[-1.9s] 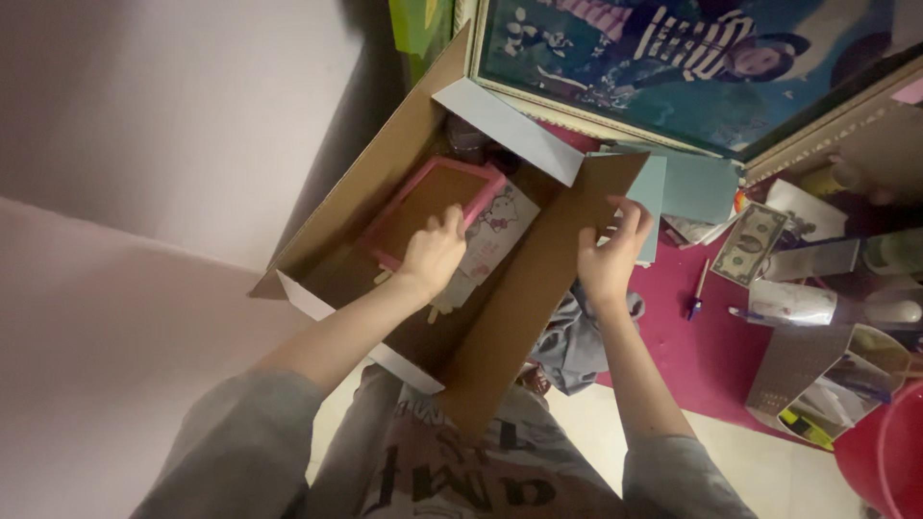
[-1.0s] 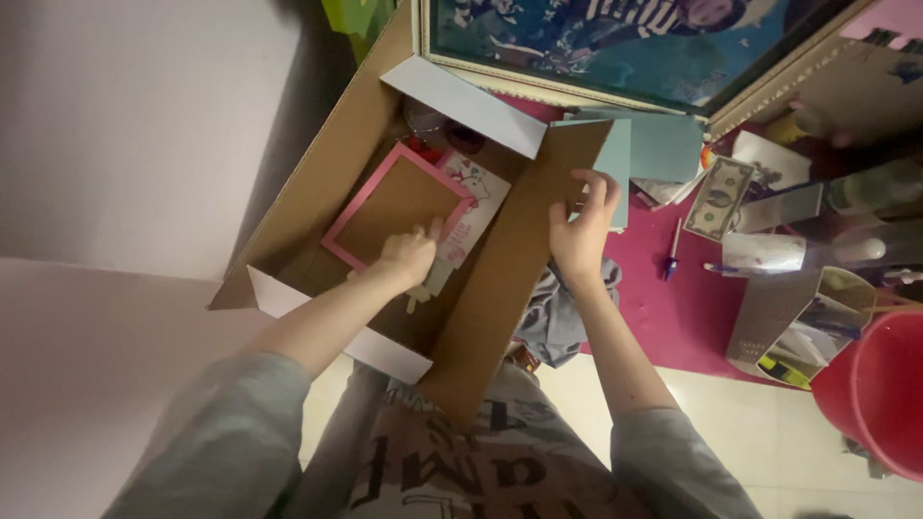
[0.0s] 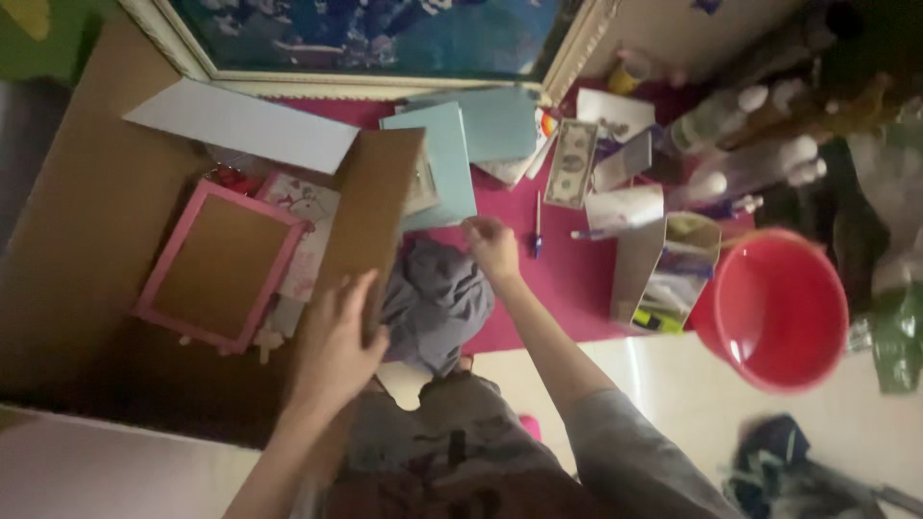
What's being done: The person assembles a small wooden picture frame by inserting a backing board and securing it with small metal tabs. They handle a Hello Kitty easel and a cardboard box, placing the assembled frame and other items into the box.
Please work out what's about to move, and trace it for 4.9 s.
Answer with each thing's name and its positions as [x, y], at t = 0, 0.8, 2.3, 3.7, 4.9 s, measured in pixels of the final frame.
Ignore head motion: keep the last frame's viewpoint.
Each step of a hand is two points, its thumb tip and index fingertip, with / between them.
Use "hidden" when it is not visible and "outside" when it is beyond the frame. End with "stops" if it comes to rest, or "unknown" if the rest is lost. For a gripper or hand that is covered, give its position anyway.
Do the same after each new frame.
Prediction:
cardboard box with white printed outside: [216, 267] [234, 259] [242, 289] [205, 297] [146, 349]
small white picture card pack: [421, 185] [414, 185] [193, 356] [180, 383] hidden
light blue notebook: [437, 166] [437, 166] [433, 166] [379, 134] [198, 334]
left hand: [385, 328]/[370, 266] [376, 296]/[354, 255] [154, 349]/[165, 324] [131, 402]/[94, 380] [60, 479]/[28, 451]
right hand: [464, 222]/[467, 218] [402, 194]/[421, 159] [447, 159]/[449, 152] [434, 135]/[427, 120] [223, 348]/[243, 338]

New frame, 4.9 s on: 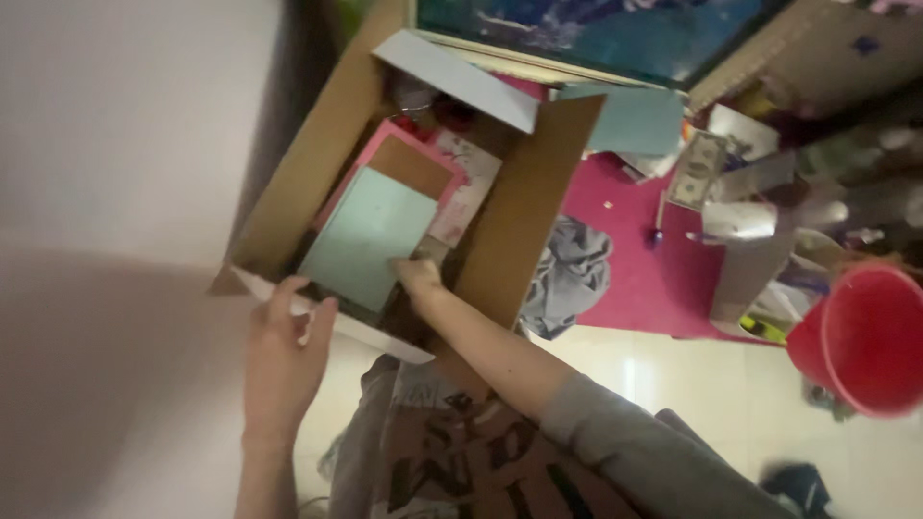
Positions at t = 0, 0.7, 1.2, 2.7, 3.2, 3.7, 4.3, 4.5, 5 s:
cardboard box with white printed outside: [411, 216] [467, 181] [511, 152] [481, 191] [435, 205] [413, 203] [408, 203] [413, 207] [417, 205]
light blue notebook: [368, 239] [371, 214] stops
teal long wallet: [632, 120] [632, 120] [632, 120] [773, 69] [427, 207] [429, 237] [491, 245] stops
left hand: [332, 307]/[304, 278] [531, 282]/[521, 233] [601, 236]/[608, 178] [636, 200]/[617, 140] [376, 235]/[365, 220] [382, 246]/[385, 224] [379, 259]/[379, 245] [378, 300]/[380, 278] [414, 261]/[396, 246]
right hand: [385, 257]/[395, 255] [580, 208]/[632, 156] [712, 173]/[681, 183] [855, 88]/[853, 89] [531, 241]/[499, 190] [540, 233]/[514, 219] [547, 256]/[509, 224] [517, 174]/[507, 128] [513, 138]/[506, 112]

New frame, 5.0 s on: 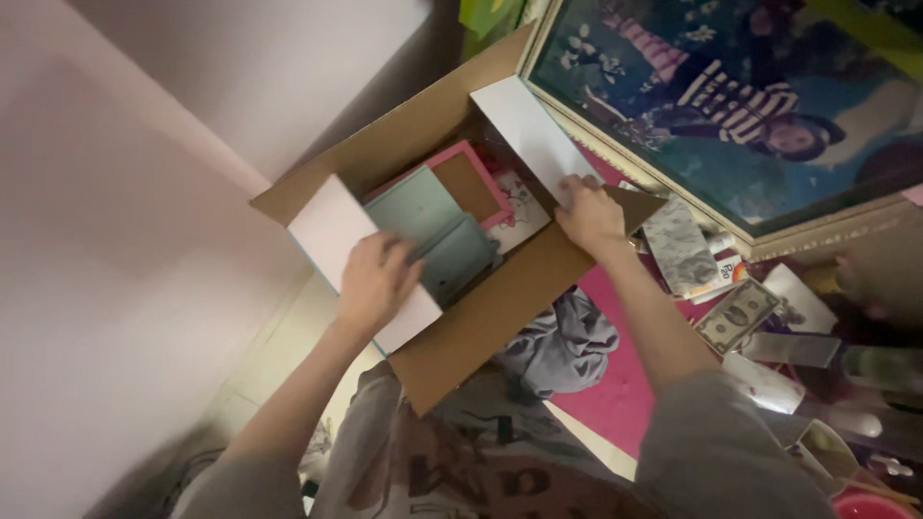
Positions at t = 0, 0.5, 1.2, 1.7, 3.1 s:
cardboard box with white printed outside: [447, 223] [445, 223] [440, 216] [443, 205] [461, 207]
left hand: [416, 267]/[407, 245] [398, 287]/[409, 263] [472, 231]/[504, 197] [531, 187]/[542, 168] [437, 237]/[447, 207]
right hand: [559, 210]/[564, 186] [575, 289]/[566, 232] [572, 228]/[562, 178] [536, 211]/[563, 147] [497, 223]/[499, 186]

